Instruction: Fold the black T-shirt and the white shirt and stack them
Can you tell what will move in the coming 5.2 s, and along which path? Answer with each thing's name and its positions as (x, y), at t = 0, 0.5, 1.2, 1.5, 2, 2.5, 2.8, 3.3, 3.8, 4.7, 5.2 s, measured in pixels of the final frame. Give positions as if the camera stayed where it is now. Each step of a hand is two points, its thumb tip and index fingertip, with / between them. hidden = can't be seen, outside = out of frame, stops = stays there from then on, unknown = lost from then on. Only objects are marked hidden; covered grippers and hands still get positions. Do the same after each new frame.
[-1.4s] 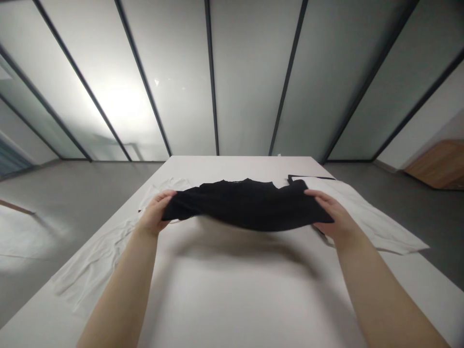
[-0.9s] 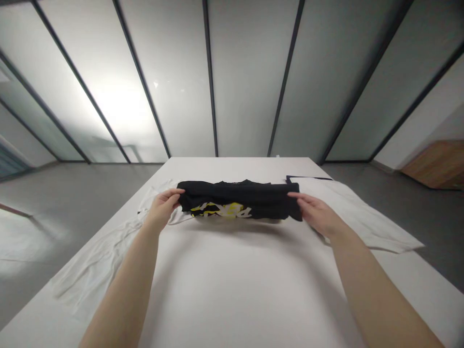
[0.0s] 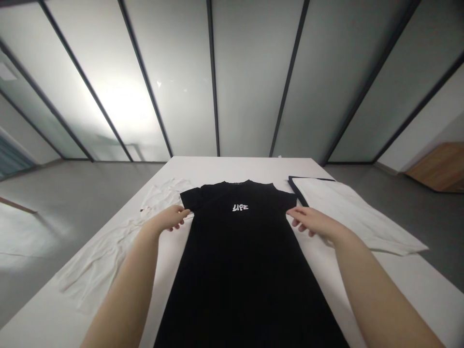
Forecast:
black printed T-shirt: (241, 246) (241, 246) (242, 247) (241, 248) (242, 257) stops
left hand: (193, 216)/(187, 219) (200, 212)/(194, 215) (191, 208)/(190, 202) (206, 208)/(206, 204) (227, 246)/(222, 229) (238, 219)/(230, 209) (217, 202)/(211, 196) (188, 203)/(179, 204) (186, 206)/(184, 204) (184, 202)/(183, 202) (194, 202)/(188, 198)
right hand: (285, 213)/(287, 218) (281, 213)/(285, 214) (283, 215)/(281, 211) (262, 216)/(259, 213) (253, 251)/(255, 231) (245, 220)/(247, 211) (256, 204)/(263, 197) (272, 199)/(271, 196) (265, 204)/(261, 203) stops

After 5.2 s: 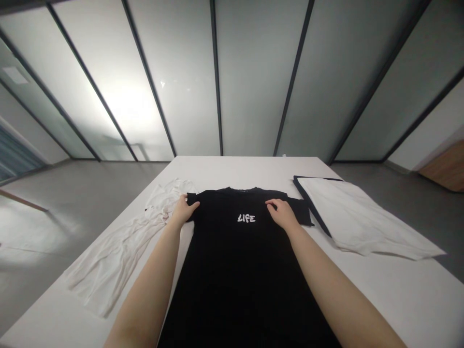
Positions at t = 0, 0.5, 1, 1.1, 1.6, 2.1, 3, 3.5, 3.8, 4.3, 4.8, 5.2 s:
black printed T-shirt: (244, 260) (244, 260) (240, 260) (238, 261) (233, 260) (235, 259) (239, 256) (241, 257) (240, 258) (244, 258) stops
left hand: (198, 202)/(191, 197) (211, 194)/(213, 195) (205, 216)/(201, 216) (203, 217)/(200, 216) (198, 217)/(193, 217) (204, 212)/(201, 209) (221, 215)/(218, 203) (223, 214)/(219, 203) (228, 219)/(222, 208) stops
right hand: (269, 205)/(265, 204) (269, 205)/(265, 204) (232, 208)/(227, 206) (218, 209)/(210, 206) (203, 204)/(205, 194) (208, 206)/(208, 204) (231, 207)/(237, 198) (227, 205)/(234, 195) (231, 201)/(232, 193) (291, 208)/(298, 205) (294, 216)/(300, 210) (294, 209)/(302, 197)

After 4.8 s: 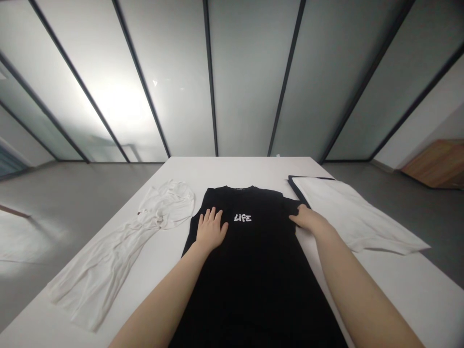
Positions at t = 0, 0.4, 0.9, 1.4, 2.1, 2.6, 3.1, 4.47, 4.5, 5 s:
left hand: (225, 223)/(220, 211) (225, 224)/(220, 211) (225, 223)/(220, 211) (225, 223)/(221, 211) (225, 223)/(221, 211) (224, 223)/(216, 210) (225, 225)/(217, 212) (218, 197)/(220, 195) (216, 196)/(219, 194) (224, 230)/(216, 215)
right hand: (290, 216)/(295, 210) (289, 208)/(297, 196) (295, 203)/(289, 195) (274, 200)/(268, 194) (259, 211)/(259, 217) (254, 206)/(260, 196) (258, 203)/(259, 195) (257, 195)/(252, 191) (260, 194)/(253, 191) (252, 231)/(257, 216)

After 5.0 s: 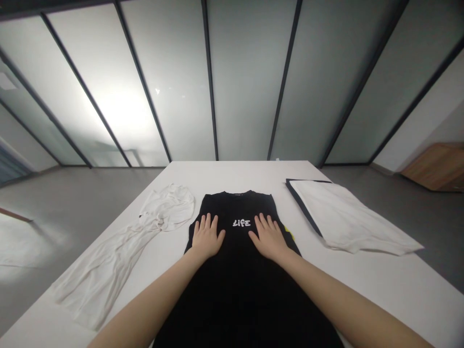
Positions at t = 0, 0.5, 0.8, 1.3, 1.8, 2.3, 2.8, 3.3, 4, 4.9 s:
black printed T-shirt: (241, 264) (240, 239) (241, 244) (241, 251) (243, 253) (241, 252) (240, 249) (242, 251) stops
left hand: (222, 231)/(215, 217) (221, 207)/(216, 200) (200, 205)/(206, 209) (229, 235)/(229, 223) (220, 255)/(216, 237) (235, 231)/(224, 215) (225, 224)/(222, 215) (209, 220)/(207, 215) (216, 218)/(214, 217) (232, 233)/(229, 223)
right hand: (250, 232)/(255, 218) (248, 204)/(251, 197) (275, 200)/(264, 201) (247, 237)/(244, 223) (272, 256)/(270, 237) (243, 226)/(250, 212) (248, 223)/(247, 216) (264, 219)/(261, 215) (263, 218)/(261, 210) (298, 257)/(293, 244)

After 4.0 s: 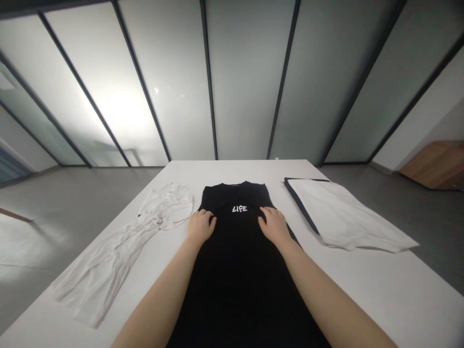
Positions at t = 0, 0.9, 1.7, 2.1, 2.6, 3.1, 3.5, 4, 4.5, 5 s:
black printed T-shirt: (240, 249) (242, 250) (230, 232) (240, 247) (233, 247) (233, 246) (234, 247) (233, 246) (234, 258) (233, 256)
left hand: (214, 217)/(213, 216) (230, 231)/(227, 222) (284, 217)/(280, 210) (264, 205)/(265, 202) (244, 203)/(244, 195) (244, 202)/(247, 199) (246, 205)/(244, 199) (242, 191)/(241, 189) (261, 215)/(257, 209) (260, 214)/(254, 201)
right hand: (261, 216)/(260, 208) (295, 255)/(290, 242) (293, 270)/(288, 262) (285, 295)/(266, 260) outside/(255, 326) (260, 312)/(241, 283) (268, 346)/(242, 320) (250, 329)/(236, 322) (255, 303)/(244, 266) (256, 344)/(239, 282)

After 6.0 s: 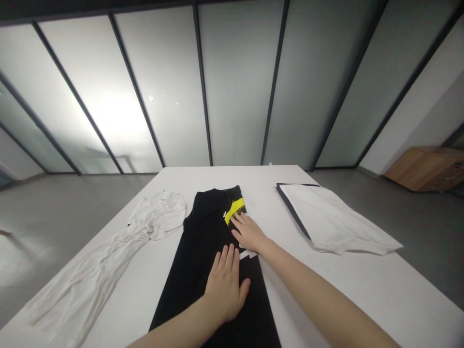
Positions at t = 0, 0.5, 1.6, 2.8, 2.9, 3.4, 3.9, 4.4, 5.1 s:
black printed T-shirt: (216, 246) (219, 247) (223, 246) (225, 232) (224, 228) (224, 222) (226, 223) (232, 224) (236, 226)
left hand: (248, 280)/(240, 252) (269, 277)/(252, 250) (264, 305)/(264, 288) unknown
right hand: (232, 230)/(230, 218) (234, 220)/(230, 215) (235, 202)/(239, 195) (231, 213)/(237, 203) (231, 209)/(236, 199) (232, 203)/(232, 196) (236, 253)/(238, 234) (262, 252)/(255, 236) (212, 302)/(217, 296)

